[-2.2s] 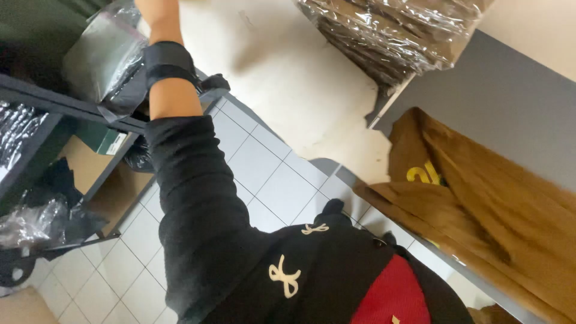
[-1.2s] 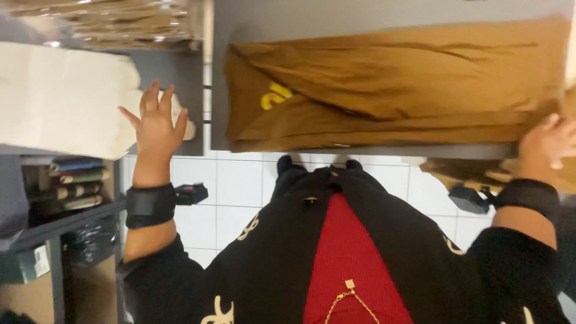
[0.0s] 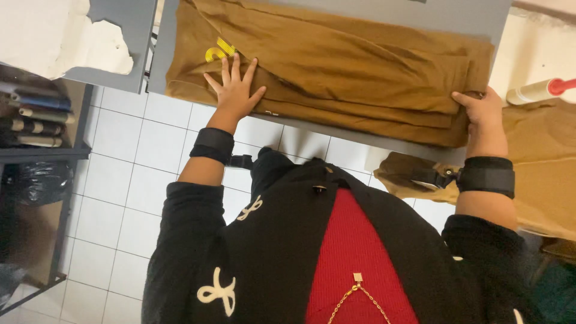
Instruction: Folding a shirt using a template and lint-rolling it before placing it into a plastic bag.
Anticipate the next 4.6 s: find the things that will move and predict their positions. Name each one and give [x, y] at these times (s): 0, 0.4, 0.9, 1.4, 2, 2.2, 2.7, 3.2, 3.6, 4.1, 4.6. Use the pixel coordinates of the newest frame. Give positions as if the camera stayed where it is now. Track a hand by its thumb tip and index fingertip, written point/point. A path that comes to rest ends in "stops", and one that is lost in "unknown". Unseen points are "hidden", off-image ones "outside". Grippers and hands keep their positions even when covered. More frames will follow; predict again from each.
brown T-shirt with green logo: [331, 72] [367, 80] [335, 72] [336, 69] [400, 57] [377, 56] [354, 55] [347, 77] [381, 62] [358, 43] [339, 46]
left hand: [265, 89]/[255, 59] [248, 90]/[247, 71] [261, 92]/[261, 72] [260, 91]/[260, 71] [279, 106]/[284, 88] [277, 108]/[282, 92] [276, 107]/[279, 89] [270, 104]/[271, 76] [270, 59]/[263, 9] [292, 68]/[286, 57] [281, 87]/[269, 74]
right hand: [456, 91]/[470, 77] [503, 83]/[532, 62] [342, 108]/[353, 79] [421, 98]/[444, 88] [497, 28]/[501, 19] [417, 27]/[425, 4] [314, 131]/[321, 89] [332, 134]/[329, 117] [458, 4]/outside [381, 102]/[387, 109] [371, 100]/[386, 83]

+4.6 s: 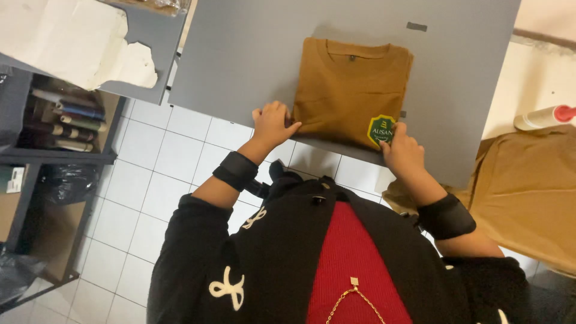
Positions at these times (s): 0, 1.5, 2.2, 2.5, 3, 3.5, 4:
brown T-shirt with green logo: [353, 93] [385, 133] [385, 133] [385, 118] [376, 122] [389, 121] [358, 137]
clear plastic bag: hidden outside outside [59, 22] [233, 70] [279, 37] [297, 47]
left hand: [296, 125]/[287, 112] outside outside [109, 71]/[122, 65] [266, 126]/[274, 116] [282, 112]/[287, 84] [307, 143]/[328, 142]
right hand: [381, 143]/[396, 129] [382, 171]/[396, 152] [391, 162]/[402, 136] [391, 148]/[395, 122] [396, 151]/[395, 126] [393, 170]/[396, 150] [375, 187]/[376, 170]

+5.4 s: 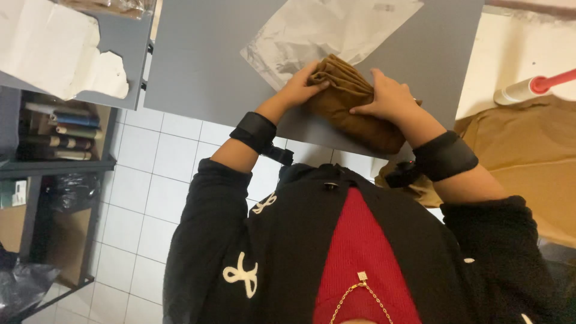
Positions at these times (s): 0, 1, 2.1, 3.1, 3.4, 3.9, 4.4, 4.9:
brown T-shirt with green logo: [358, 103] [407, 153] [388, 131] [346, 102] [342, 109] [346, 78] [343, 91] [355, 75]
clear plastic bag: [328, 31] [314, 46] [303, 27] [303, 26] [313, 23] [316, 29] [318, 34] [326, 38]
left hand: [328, 84]/[327, 65] [286, 107]/[297, 88] [292, 73]/[299, 72] [308, 75]/[326, 48] [320, 80]/[340, 56] [310, 83]/[327, 55] [311, 92]/[328, 74] [304, 106]/[328, 97]
right hand: [351, 113]/[371, 77] [411, 162]/[427, 160] [396, 139]/[408, 130] [353, 110]/[363, 103] [344, 109]/[352, 101] [343, 84]/[364, 57] [322, 85]/[317, 72] [317, 94]/[309, 70]

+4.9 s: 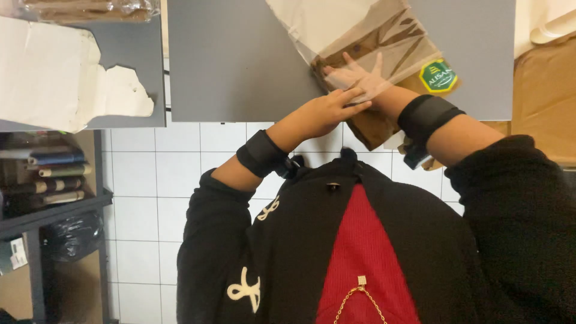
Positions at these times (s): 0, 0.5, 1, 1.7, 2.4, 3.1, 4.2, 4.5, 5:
brown T-shirt with green logo: [387, 74] [410, 78] [407, 71] [404, 77] [388, 75] [415, 19] outside [359, 43] [312, 73]
clear plastic bag: [351, 40] [368, 54] [361, 51] [351, 47] [335, 51] [353, 66] outside [359, 50] [313, 78]
left hand: [339, 115]/[369, 103] [317, 102]/[337, 83] [329, 96]/[343, 81] [334, 94]/[339, 82] [351, 107]/[370, 100] [351, 5]/outside outside [320, 116]/[335, 115] [266, 163]/[283, 155]
right hand: [340, 98]/[328, 74] [368, 114]/[357, 93] [355, 109]/[344, 96] [394, 69]/[400, 32] [428, 129]/[441, 85] [433, 79]/[444, 40] outside [424, 107]/[415, 106] [377, 164]/[362, 150]

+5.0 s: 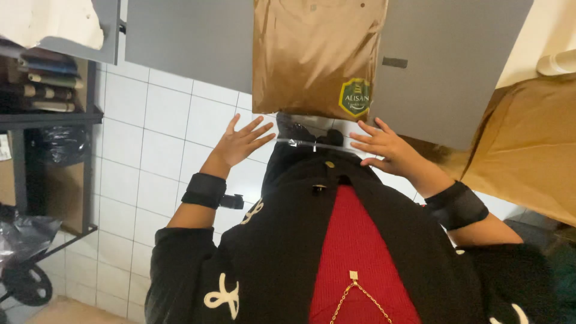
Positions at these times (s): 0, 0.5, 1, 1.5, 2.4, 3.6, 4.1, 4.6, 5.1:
brown T-shirt with green logo: [317, 56] [317, 51] [343, 49] [353, 56] [351, 5] outside outside outside outside
clear plastic bag: [317, 61] [317, 57] [342, 56] [353, 56] [351, 5] outside outside outside outside
left hand: [254, 140]/[272, 135] [256, 100]/[265, 99] [283, 97]/[289, 102] [296, 75]/[296, 72] [299, 46]/[293, 19] outside outside outside [256, 53]/[241, 16]
right hand: [363, 164]/[351, 147] [368, 117]/[377, 104] [386, 123]/[389, 122] [400, 105]/[416, 100] [420, 36]/[426, 10] unknown

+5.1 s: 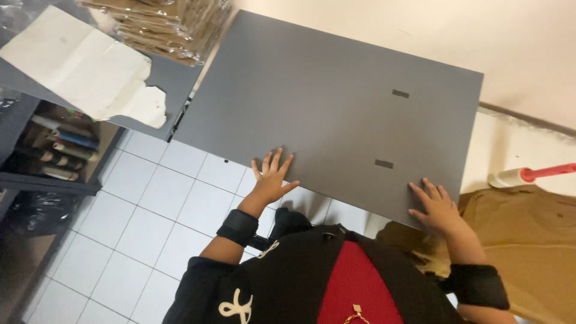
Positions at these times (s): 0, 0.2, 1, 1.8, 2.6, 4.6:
brown T-shirt with green logo: [527, 248] [527, 248] [527, 248] [498, 234] [536, 231] [430, 197]
left hand: [298, 185]/[291, 156] [297, 177]/[288, 146] [296, 164]/[289, 140] [317, 177]/[301, 146] [313, 170]/[297, 142] [259, 156]/[264, 131]
right hand: [409, 213]/[409, 187] [407, 211]/[414, 186] [465, 243]/[481, 237] [518, 198]/[520, 194] [510, 211]/[506, 209] unknown

